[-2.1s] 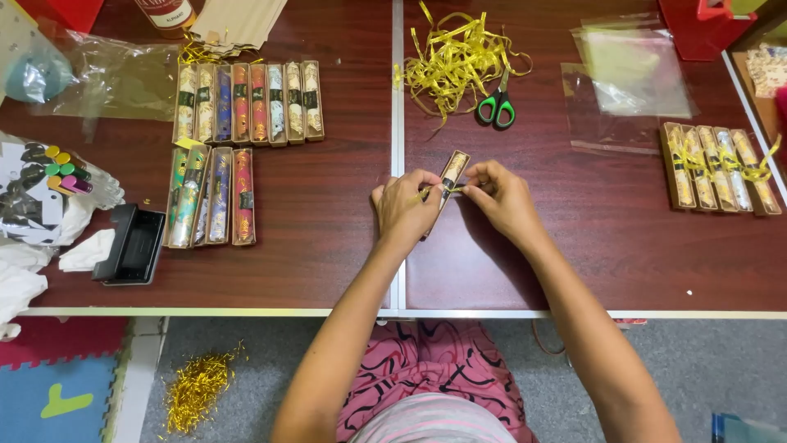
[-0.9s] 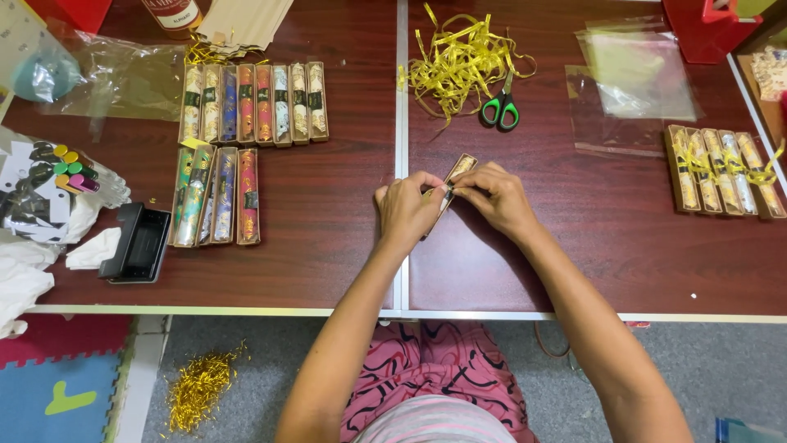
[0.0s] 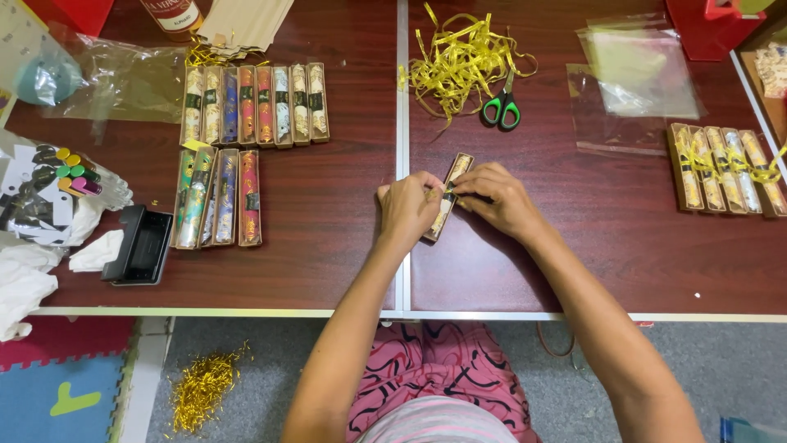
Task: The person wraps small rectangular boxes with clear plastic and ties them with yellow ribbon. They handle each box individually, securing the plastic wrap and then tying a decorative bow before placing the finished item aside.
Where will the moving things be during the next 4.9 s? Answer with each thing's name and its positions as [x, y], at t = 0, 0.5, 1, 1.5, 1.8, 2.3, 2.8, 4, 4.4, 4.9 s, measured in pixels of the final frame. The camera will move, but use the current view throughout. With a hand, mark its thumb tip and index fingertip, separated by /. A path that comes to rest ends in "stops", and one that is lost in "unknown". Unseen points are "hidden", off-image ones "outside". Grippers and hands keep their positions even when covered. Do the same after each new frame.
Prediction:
left hand: [438, 191]/[443, 193] [440, 190]/[442, 193] [439, 190]/[441, 195] [440, 192]/[442, 194] [446, 192]/[448, 194] [444, 190]/[444, 178] [446, 181]/[449, 173] [443, 185]/[450, 177] [452, 191]/[452, 186] [453, 193]/[453, 184]
right hand: [458, 200]/[454, 193] [458, 198]/[456, 194] [455, 194]/[455, 191] [457, 188]/[453, 178] [456, 186]/[451, 180] [454, 187]/[450, 181] [456, 186]/[449, 180] [455, 179]/[452, 177] stops

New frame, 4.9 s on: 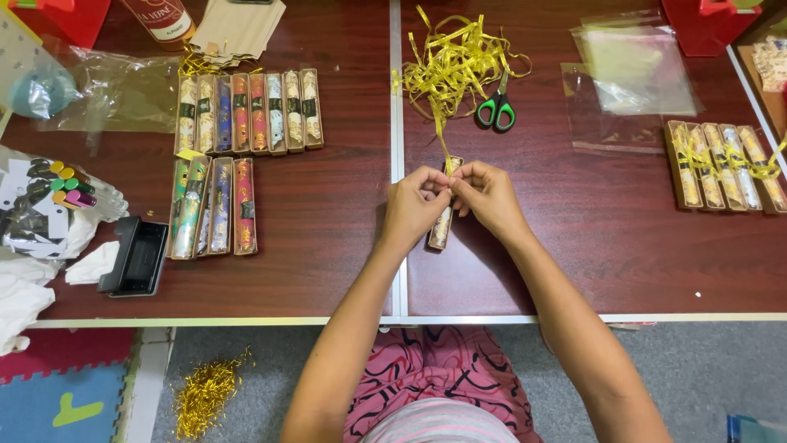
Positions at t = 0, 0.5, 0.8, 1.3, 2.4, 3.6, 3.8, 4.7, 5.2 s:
left hand: [449, 196]/[449, 186] [442, 195]/[438, 189] [442, 196]/[434, 190] [441, 198]/[431, 193] stops
right hand: [452, 182]/[451, 179] [447, 183]/[442, 168] [453, 191]/[443, 181] [452, 194]/[452, 187] [457, 195]/[455, 199] stops

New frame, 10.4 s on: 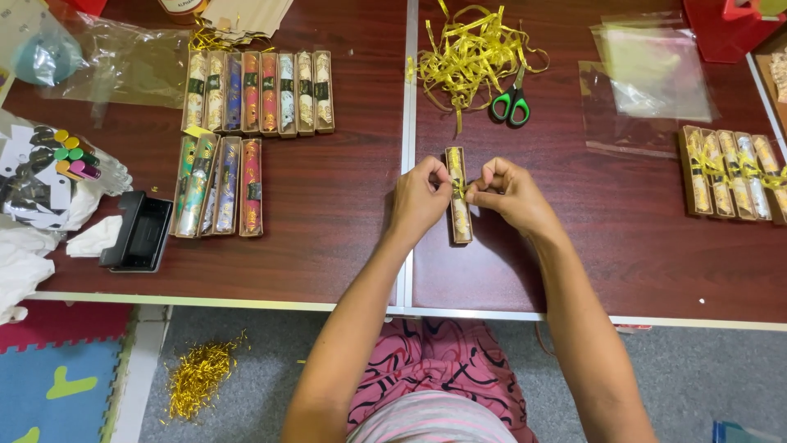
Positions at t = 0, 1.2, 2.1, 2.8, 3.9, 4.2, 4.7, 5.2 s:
left hand: [444, 190]/[445, 186] [453, 185]/[455, 179] [450, 185]/[453, 179] [443, 183]/[447, 175] [443, 195]/[446, 185] [437, 193]/[450, 182] [437, 181]/[439, 174] [421, 159]/[426, 151]
right hand: [466, 201]/[480, 182] [462, 206]/[461, 187] [467, 201]/[464, 183] [471, 201]/[469, 198] [469, 182]/[473, 171] [466, 190]/[467, 182] [474, 181]/[472, 182] [466, 218]/[492, 213]

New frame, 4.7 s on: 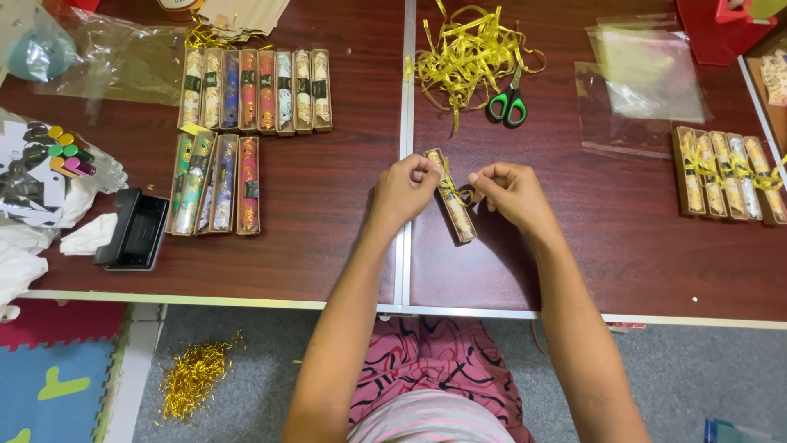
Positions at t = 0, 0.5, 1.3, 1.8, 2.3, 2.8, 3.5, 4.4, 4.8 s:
narrow brown box with cream scroll: [450, 196] [448, 197] [506, 187] [669, 212] [782, 271] [785, 263] outside hidden hidden
yellow ribbon strip: [453, 192] [452, 195] [511, 188] [671, 215] outside outside outside hidden hidden
left hand: [436, 180]/[438, 172] [420, 157]/[425, 150] [498, 235]/[496, 181] [518, 288]/[536, 262] [521, 287]/[534, 269] [519, 287]/[531, 269] [519, 291]/[532, 271] [382, 234]/[384, 218] [323, 237]/[326, 222]
right hand: [472, 180]/[470, 181] [465, 217]/[491, 212] [500, 236]/[517, 239] [649, 259]/[669, 270] [770, 320]/[781, 323] [781, 311]/outside [676, 257]/[687, 266] [396, 210]/[397, 200] [338, 209]/[341, 200]

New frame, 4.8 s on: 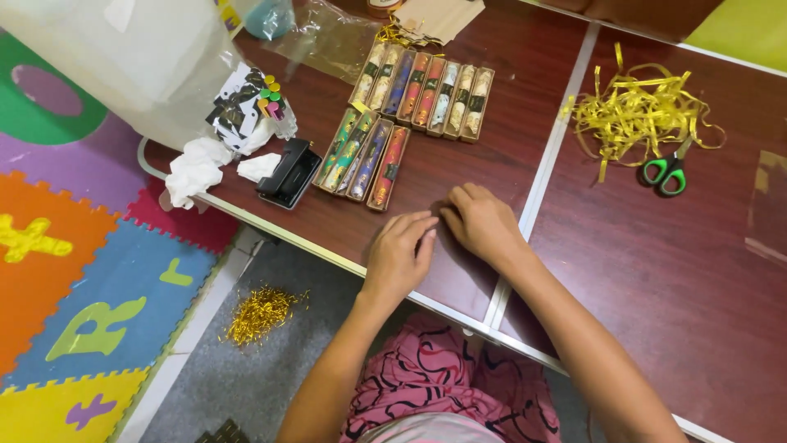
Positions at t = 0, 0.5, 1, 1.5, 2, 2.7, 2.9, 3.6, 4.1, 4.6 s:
narrow brown box with cream scroll: [477, 105] [476, 101] [494, 139] [554, 224] [570, 231] [560, 214] [563, 214] [565, 216] [564, 213] [568, 218]
left hand: [431, 233]/[438, 220] [434, 242]/[440, 224] [435, 242]/[443, 224] [542, 194]/[557, 170] [546, 214]/[549, 205] [548, 214]/[553, 199] [547, 213]/[555, 198] [553, 221]/[560, 204] [559, 218]/[575, 185] [565, 211]/[564, 204]
right hand: [447, 213]/[453, 206] [454, 150]/[464, 125] [483, 184]/[486, 167] [553, 273]/[558, 263] [595, 268]/[602, 251] [566, 227]/[572, 210] [570, 229]/[578, 208] [577, 221]/[577, 210] [575, 220]/[577, 206] [590, 213]/[588, 196]

